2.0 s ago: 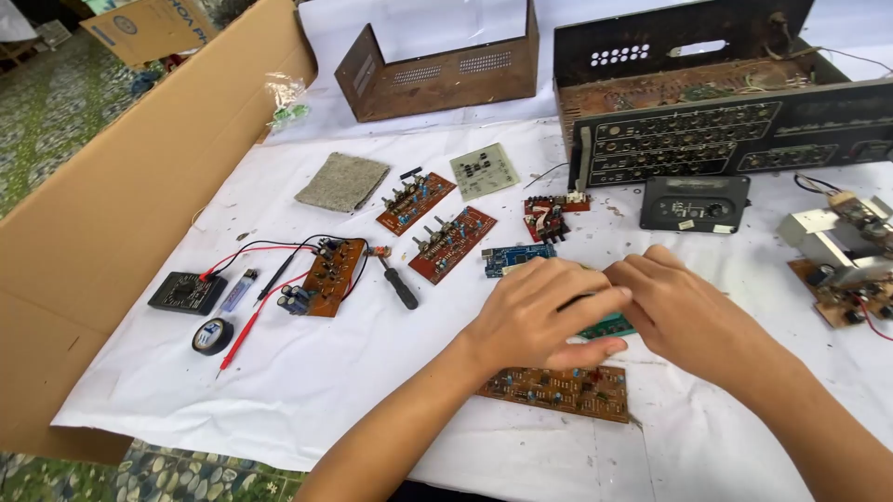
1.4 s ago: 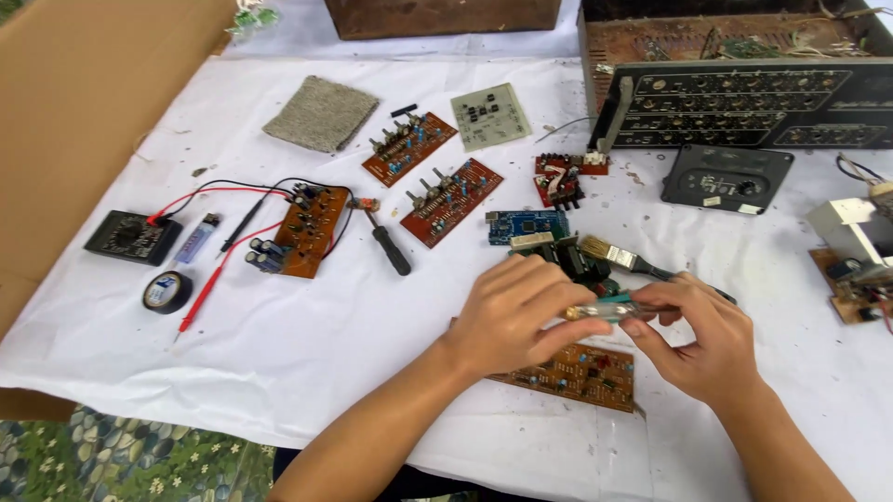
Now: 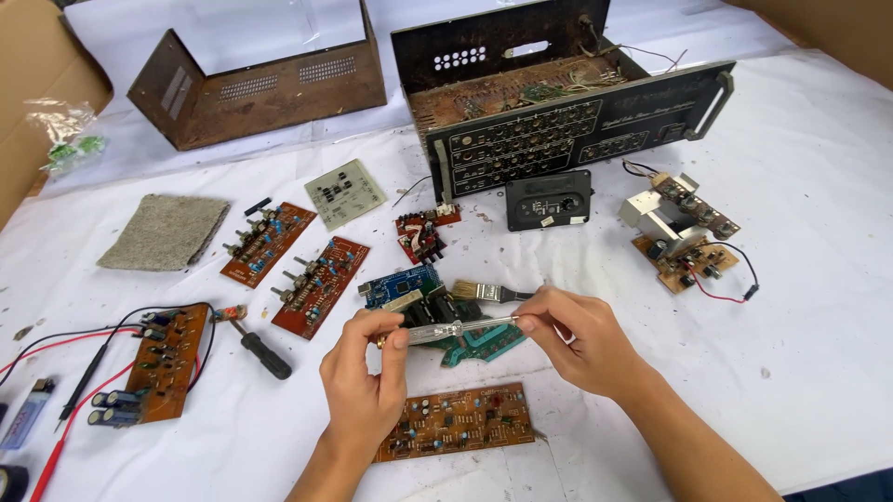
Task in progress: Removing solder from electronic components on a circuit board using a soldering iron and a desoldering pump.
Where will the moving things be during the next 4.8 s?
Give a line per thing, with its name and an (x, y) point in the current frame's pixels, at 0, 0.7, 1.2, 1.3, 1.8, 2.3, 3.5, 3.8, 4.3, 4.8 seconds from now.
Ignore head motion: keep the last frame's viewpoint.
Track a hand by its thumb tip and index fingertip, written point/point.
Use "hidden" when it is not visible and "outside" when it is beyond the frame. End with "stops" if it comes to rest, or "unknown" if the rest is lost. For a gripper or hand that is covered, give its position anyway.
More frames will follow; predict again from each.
clear-handled tester screwdriver: (449, 329) (438, 331) (438, 330) (439, 329) (443, 334) (430, 340) (434, 334) (429, 343) stops
left hand: (397, 333)/(397, 319) (381, 325)/(393, 309) (381, 324)/(393, 308) (381, 323)/(395, 308) (375, 325)/(402, 320) (357, 331)/(388, 322) (371, 331)/(389, 338) (381, 319)/(397, 324) (383, 316)/(388, 324) (383, 318)/(390, 325)
right hand: (527, 318)/(524, 328) (524, 321)/(523, 332) (513, 327)/(516, 319) (518, 327)/(523, 334) (522, 319)/(523, 348) (516, 337)/(511, 337) (520, 326)/(510, 347) (506, 336)/(501, 353) (505, 333)/(488, 334) (509, 337)/(501, 339)

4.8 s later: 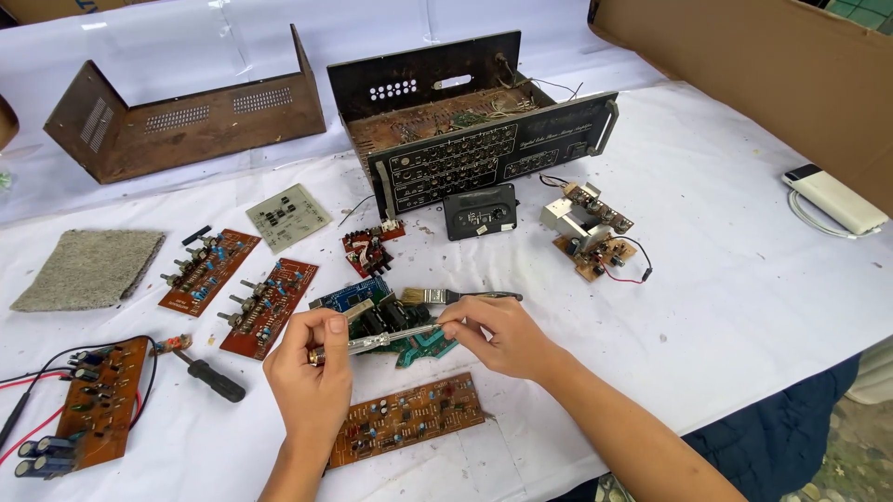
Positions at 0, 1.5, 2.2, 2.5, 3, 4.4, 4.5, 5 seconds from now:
clear-handled tester screwdriver: (380, 340) (378, 339) (482, 306) (509, 282) (471, 316) (465, 331) (465, 331) (452, 346)
left hand: (335, 318)/(342, 325) (345, 322)/(352, 329) (421, 405)/(395, 334) (422, 399)/(426, 386) (434, 397)/(423, 393) (440, 406)/(438, 390) (454, 430)/(441, 398) (459, 429)/(462, 410)
right hand: (449, 324)/(443, 327) (443, 329)/(445, 327) (461, 311)/(457, 314) (497, 280)/(500, 281) (460, 320)/(465, 328) (449, 336)/(462, 343) (451, 336)/(466, 343) (440, 355)/(448, 352)

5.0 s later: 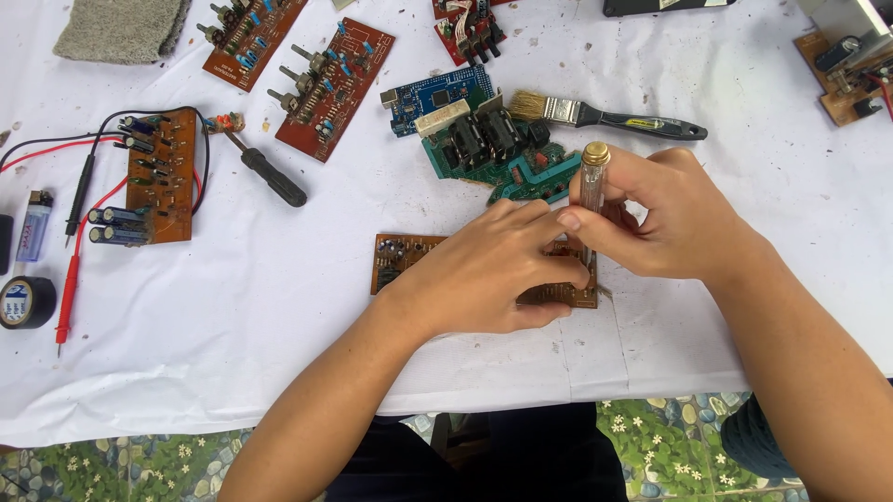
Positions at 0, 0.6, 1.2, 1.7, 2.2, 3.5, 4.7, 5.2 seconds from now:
clear-handled tester screwdriver: (592, 202) (595, 202) (699, 275) (662, 295) (659, 312) (659, 288) (644, 287) (654, 292)
long brown circuit board with black jack: (486, 271) (486, 271) (486, 271) (486, 271) (486, 271) (468, 269) stops
left hand: (567, 309)/(577, 289) (565, 317)/(569, 274) (541, 310)/(522, 266) (541, 315)/(531, 256) (537, 249)/(522, 279) (513, 267)/(511, 296) stops
right hand: (568, 212)/(582, 209) (567, 212)/(582, 209) (674, 287)/(674, 274) (654, 316)/(653, 291) (661, 335)/(652, 298) (626, 305)/(654, 277) (628, 303)/(645, 286) (633, 313)/(657, 285)

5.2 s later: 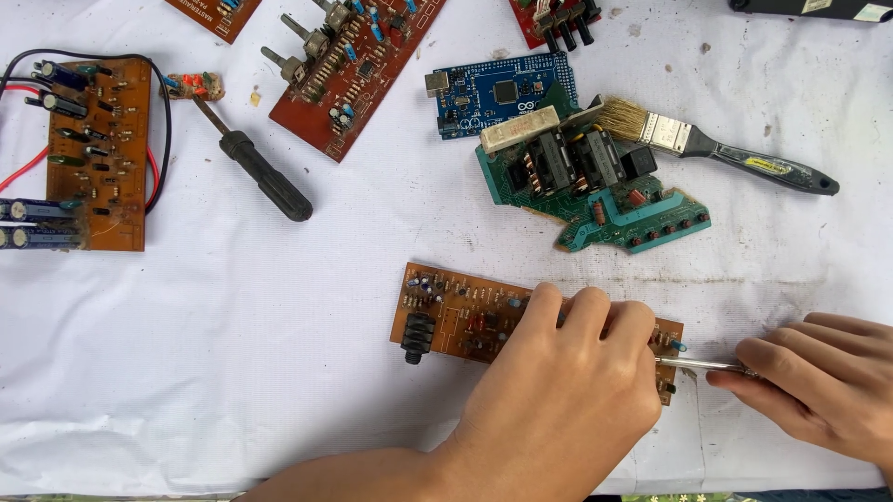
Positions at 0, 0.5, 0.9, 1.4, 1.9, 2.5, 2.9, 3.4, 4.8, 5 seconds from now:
clear-handled tester screwdriver: (746, 368) (740, 364) (737, 362) (752, 372) (749, 372) (859, 332) (726, 303) (724, 287) stops
left hand: (612, 345)/(602, 383) (614, 343)/(602, 384) (608, 344)/(600, 379) (612, 344)/(604, 376) (611, 346)/(607, 369) (615, 402)/(604, 347) (618, 404)/(612, 334) stops
right hand: (717, 389)/(751, 360) (712, 380)/(737, 360) (720, 373)/(737, 364) (723, 379)/(739, 367) (721, 373)/(737, 366) (738, 349)/(815, 361) (648, 353)/(719, 337) (647, 355)/(719, 326) (665, 347)/(707, 329) (652, 355)/(710, 329)

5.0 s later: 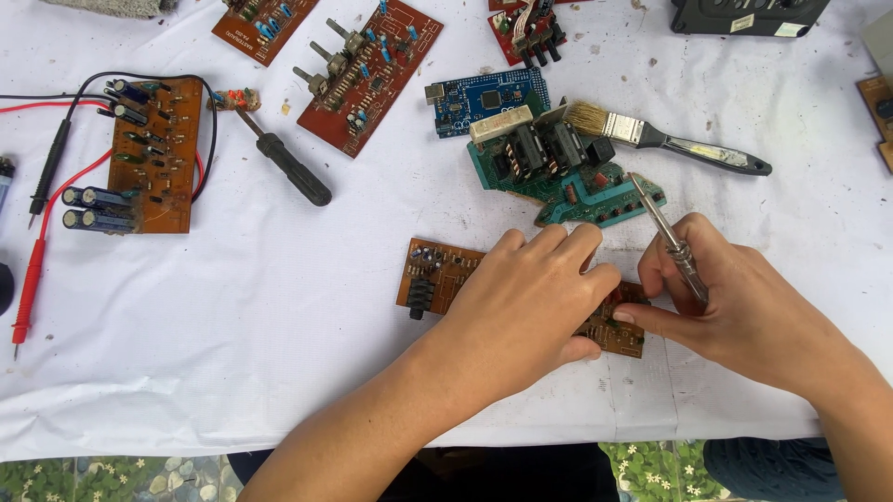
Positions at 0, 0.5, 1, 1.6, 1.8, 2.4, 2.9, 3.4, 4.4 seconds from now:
clear-handled tester screwdriver: (678, 252) (667, 242) (678, 252) (669, 295) (666, 288) (664, 287) (662, 285) (666, 299) (655, 304)
long brown circuit board with black jack: (522, 298) (520, 298) (515, 294) (544, 321) (543, 323) (545, 326) (540, 325) (540, 323) (528, 314)
left hand: (594, 352)/(589, 289) (593, 352)/(586, 290) (574, 356)/(585, 294) (596, 356)/(598, 345) (590, 355)/(596, 348) (602, 345)/(596, 365) (593, 342)/(591, 361) (608, 352)/(599, 347) (590, 348)/(586, 332)
right hand: (624, 315)/(669, 289) (601, 310)/(658, 277) (630, 309)/(651, 285) (628, 368)/(664, 311) (624, 367)/(660, 315) (626, 356)/(655, 317) (622, 356)/(650, 314) (632, 360)/(663, 318) (627, 363)/(645, 307)

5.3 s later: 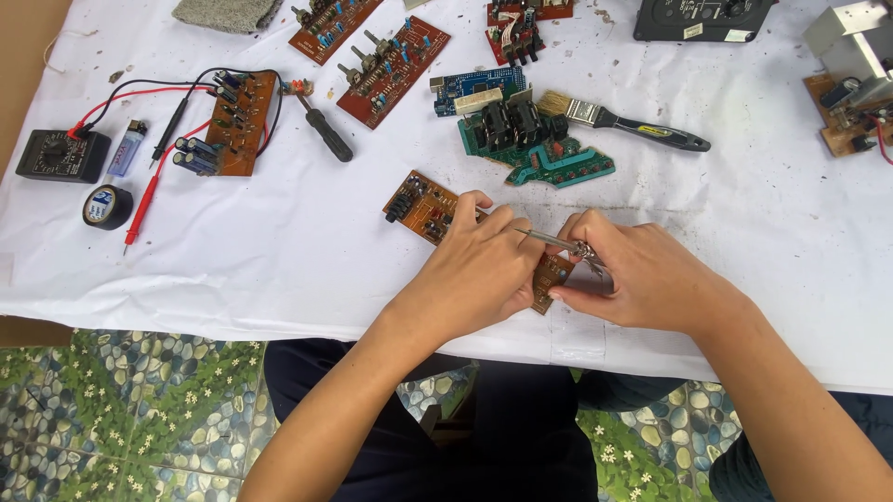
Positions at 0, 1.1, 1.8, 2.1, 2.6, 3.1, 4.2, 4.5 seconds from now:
left hand: (519, 277)/(517, 271) (521, 268)/(519, 261) (515, 267)/(522, 257) (522, 272)/(522, 254) (522, 275)/(523, 268) (528, 283)/(538, 274) (523, 287)/(552, 255) (521, 279)/(533, 263)

